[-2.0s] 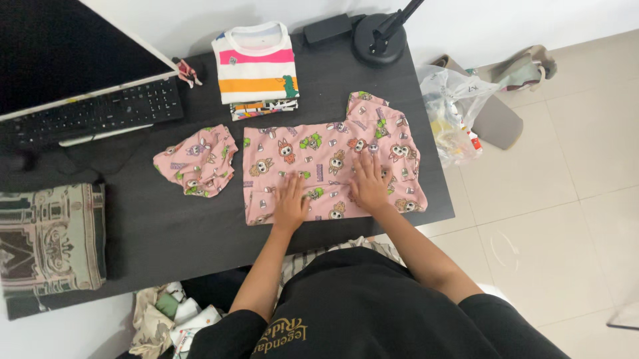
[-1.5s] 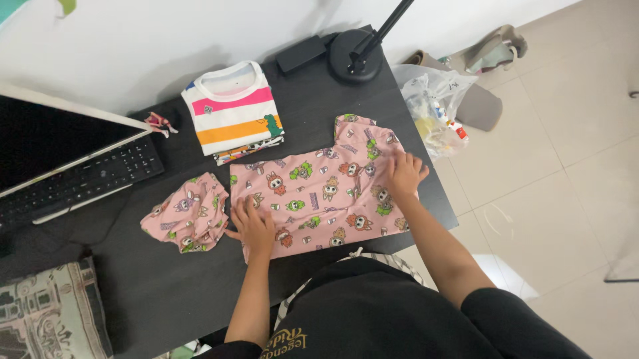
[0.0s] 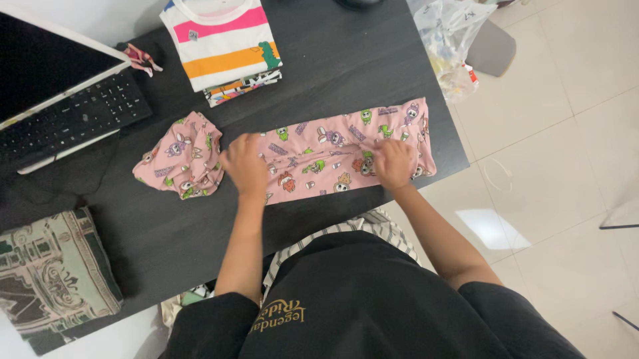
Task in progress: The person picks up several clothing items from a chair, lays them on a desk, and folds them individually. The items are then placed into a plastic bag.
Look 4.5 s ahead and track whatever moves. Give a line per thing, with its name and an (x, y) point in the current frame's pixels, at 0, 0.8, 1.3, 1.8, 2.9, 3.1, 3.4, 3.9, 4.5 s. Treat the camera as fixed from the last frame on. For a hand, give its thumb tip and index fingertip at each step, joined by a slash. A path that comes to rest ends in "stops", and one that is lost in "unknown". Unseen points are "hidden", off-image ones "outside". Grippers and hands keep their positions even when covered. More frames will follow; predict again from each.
pink cartoon-print pants: (182, 157) (182, 157) (182, 157) (173, 155) (290, 198) (301, 175) (287, 164) (292, 162) (292, 164)
left hand: (255, 156)/(259, 138) (317, 154)/(304, 132) (279, 157)/(260, 139) (224, 150)/(205, 139) (272, 214)/(275, 188) (260, 203)/(265, 183) (216, 167)/(234, 157) (237, 167)/(220, 149) (247, 176)/(226, 154)
right hand: (378, 156)/(377, 148) (370, 139)/(379, 116) (353, 140)/(354, 115) (347, 137)/(346, 111) (295, 170)/(296, 146) (339, 130)/(339, 110) (349, 131)/(351, 133) (359, 139)/(369, 131) (320, 160)/(324, 131)

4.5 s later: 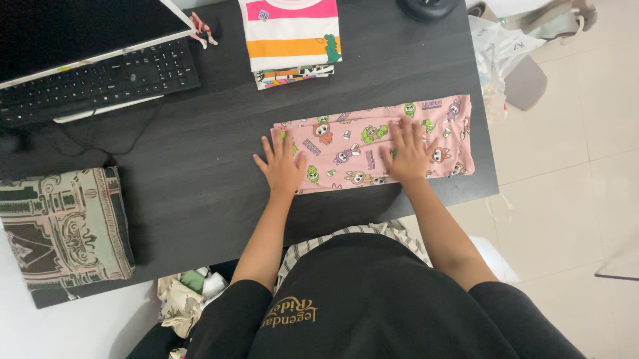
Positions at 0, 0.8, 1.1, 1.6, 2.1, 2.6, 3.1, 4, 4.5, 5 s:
pink cartoon-print shirt: (384, 143) (376, 150) (373, 152) (374, 148) (377, 154) (395, 151) (411, 139) (433, 131) (443, 128) (460, 120)
pink cartoon-print pants: (354, 150) (359, 149) (375, 151) (381, 154) (381, 154) hidden hidden hidden hidden hidden
left hand: (304, 155)/(288, 130) (318, 165)/(301, 140) (331, 163)/(324, 137) (343, 167)/(338, 138) (327, 156)/(311, 132) (374, 149)/(367, 143) (432, 159)/(425, 125) (438, 154)/(428, 119) (426, 143)/(410, 111) (475, 135)/(466, 113)
right hand: (379, 150)/(388, 122) (341, 158)/(332, 142) (342, 161)/(340, 162) (334, 165)/(342, 138) (339, 166)/(342, 139) (384, 147)/(369, 129) (457, 124)/(428, 115) (442, 96)/(448, 75) (452, 177)/(444, 150) (480, 110)/(449, 116)

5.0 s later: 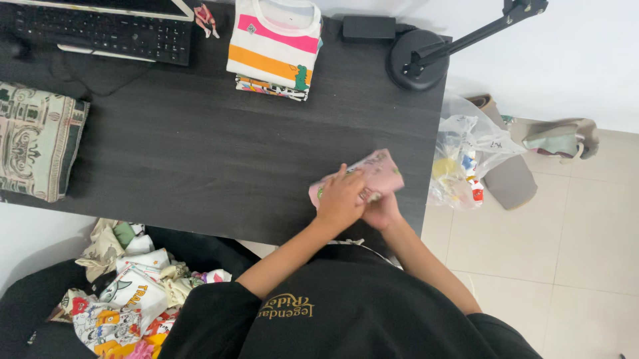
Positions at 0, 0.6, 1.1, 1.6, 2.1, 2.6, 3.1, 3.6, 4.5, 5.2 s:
pink cartoon-print shirt: (359, 179) (364, 159) (358, 112) (351, 77) (358, 75) stops
bright pink ruffled garment: (143, 350) (143, 350) (143, 350) (143, 350) (143, 350) (143, 350) (143, 350) outside outside outside
left hand: (362, 197)/(361, 174) (355, 183)/(356, 160) (342, 123)/(343, 101) (316, 102)/(304, 76) (314, 149)/(301, 125) (261, 251)/(258, 240) (206, 348)/(198, 345) outside outside outside
right hand: (380, 177)/(357, 173) (425, 147)/(430, 135) (342, 145)/(351, 114) (336, 111)/(344, 76) (334, 158)/(344, 133) (270, 225)/(258, 218) (235, 294)/(225, 294) (170, 316)/(153, 320) (94, 333)/(97, 325) outside

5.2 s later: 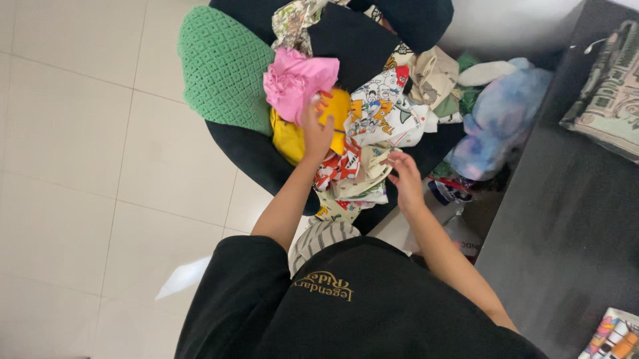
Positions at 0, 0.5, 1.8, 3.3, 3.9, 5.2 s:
white comic-print garment: (375, 108) (400, 153) (284, 110) (307, 162) (307, 162) hidden
bundle of red-and-white checkered clothes: (337, 168) (337, 168) (322, 158) (455, 218) outside outside
gray fabric tie string: (337, 132) (337, 132) (337, 132) (391, 179) outside outside
left hand: (330, 119)/(318, 101) (379, 140)/(380, 134) (282, 125)/(261, 111) (401, 211)/(409, 199) outside outside
right hand: (397, 161)/(392, 157) (383, 177)/(413, 155) (352, 161)/(346, 150) (478, 211)/(466, 187) outside outside

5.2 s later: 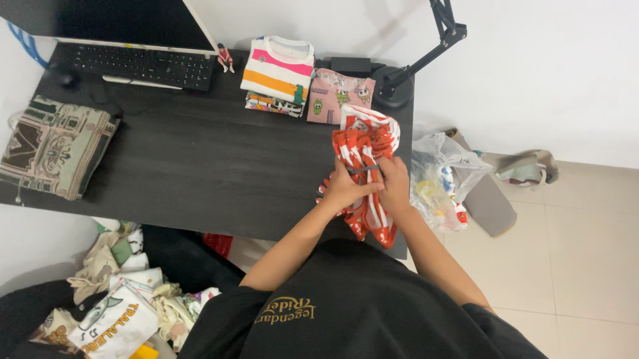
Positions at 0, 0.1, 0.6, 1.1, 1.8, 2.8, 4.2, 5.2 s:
bundle of red-and-white checkered clothes: (364, 172) (361, 168) (320, 166) (265, 161) (292, 167) (264, 166) (320, 163) (319, 166)
gray fabric tie string: (363, 170) (357, 169) (341, 143) (385, 188) (417, 172) (447, 85) (383, 123) (383, 123)
left hand: (378, 187)/(350, 153) (374, 185)/(347, 149) (325, 173)/(312, 125) (266, 155)/(276, 123) (297, 143)/(303, 127) (266, 146)/(264, 145) (290, 141)/(307, 146) (304, 173)/(309, 168)
right hand: (374, 174)/(377, 166) (370, 168)/(367, 161) (376, 138)/(367, 133) (413, 166)/(413, 159) (430, 159)/(420, 159) (506, 62)/(511, 52) (338, 152)/(340, 146) (306, 161)/(330, 163)

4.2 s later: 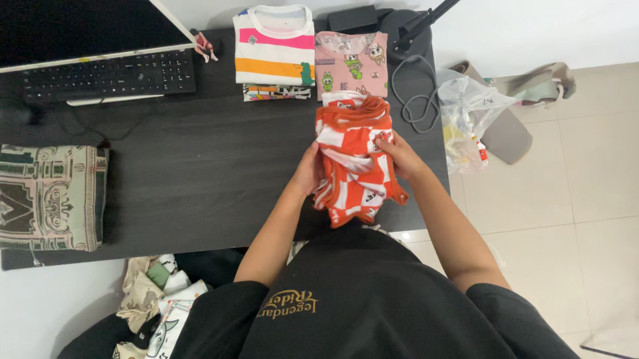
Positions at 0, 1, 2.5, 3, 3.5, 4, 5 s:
left hand: (315, 143)/(333, 140) (333, 167)/(335, 157) (325, 184)/(317, 163) (352, 190)/(351, 167) (354, 191)/(352, 165) (341, 166)/(340, 142) (312, 139)/(301, 116)
right hand: (375, 145)/(371, 133) (336, 158)/(360, 150) (405, 169)/(408, 165) (384, 193)/(386, 193) (408, 195)/(410, 186) (372, 167)/(385, 146) (414, 149)/(420, 137)

